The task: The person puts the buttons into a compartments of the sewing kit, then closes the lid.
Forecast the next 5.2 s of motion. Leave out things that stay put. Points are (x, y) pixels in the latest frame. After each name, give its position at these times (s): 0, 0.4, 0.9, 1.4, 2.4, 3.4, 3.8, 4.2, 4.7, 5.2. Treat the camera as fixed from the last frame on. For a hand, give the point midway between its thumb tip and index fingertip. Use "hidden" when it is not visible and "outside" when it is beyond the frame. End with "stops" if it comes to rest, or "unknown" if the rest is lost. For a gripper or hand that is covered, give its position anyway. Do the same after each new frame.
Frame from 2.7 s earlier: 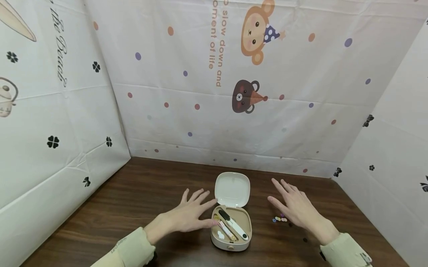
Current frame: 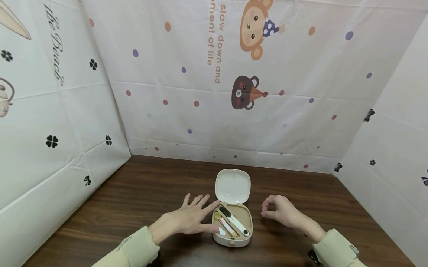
blue button: (261, 213) (251, 210) (241, 208) (234, 207) stops
right hand: (265, 215) (254, 211) (243, 210) (236, 210) (232, 209) (263, 203) (284, 208) (299, 222) (307, 234) (309, 238)

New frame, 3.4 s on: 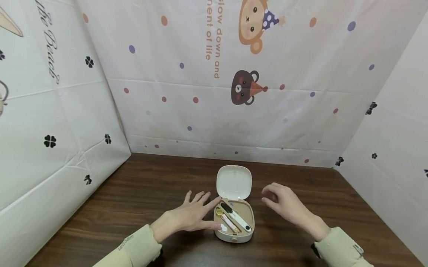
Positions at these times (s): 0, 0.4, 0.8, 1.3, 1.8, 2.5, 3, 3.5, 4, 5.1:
dark button: hidden (308, 229) (308, 229) (307, 228) (308, 227) (303, 225) (292, 218) (278, 211) (265, 207) (242, 203)
right hand: (264, 200) (286, 204) (301, 217) (309, 229) (311, 233) (306, 228) (295, 221) (282, 214) (268, 210) (245, 206)

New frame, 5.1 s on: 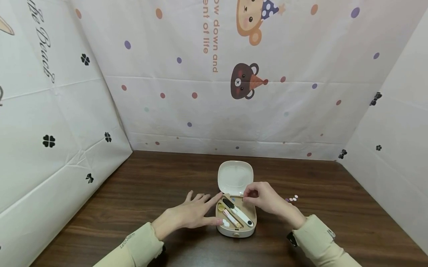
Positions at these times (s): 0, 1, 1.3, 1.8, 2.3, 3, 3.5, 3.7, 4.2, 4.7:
right hand: (246, 202) (238, 204) (239, 203) (238, 205) (255, 198) (292, 194) (299, 197) (299, 197) (300, 199) (294, 196)

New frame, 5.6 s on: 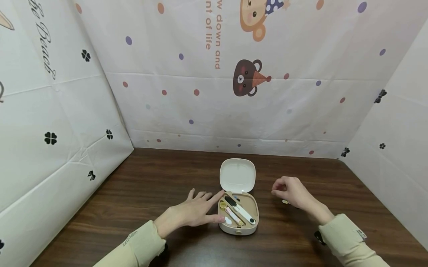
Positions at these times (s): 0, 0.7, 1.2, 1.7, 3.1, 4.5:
pale pink button: (272, 192) (257, 193) (249, 193) (243, 194) (239, 196) (239, 197)
right hand: (276, 195) (261, 196) (252, 197) (245, 198) (240, 199) (271, 194)

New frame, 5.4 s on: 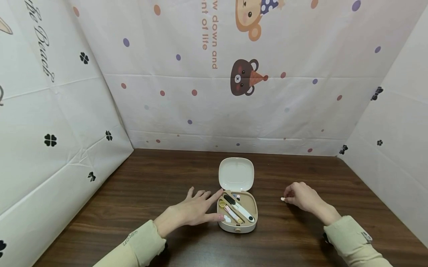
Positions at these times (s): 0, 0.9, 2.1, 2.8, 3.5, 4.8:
yellow button: (283, 199) (282, 199) (263, 196) (252, 198) (242, 200) (241, 201)
right hand: (287, 203) (287, 203) (267, 197) (253, 199) (243, 203) (258, 193)

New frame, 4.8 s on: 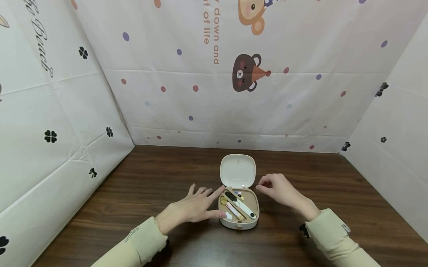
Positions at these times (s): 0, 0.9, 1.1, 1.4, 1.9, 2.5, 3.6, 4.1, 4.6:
peach button: hidden hidden (283, 196) (283, 196) (283, 196) (278, 195) (256, 192) (248, 193) (244, 193)
right hand: (260, 190) (285, 197) (285, 198) (285, 198) (286, 199) (281, 196) (260, 195) (252, 195) (247, 197)

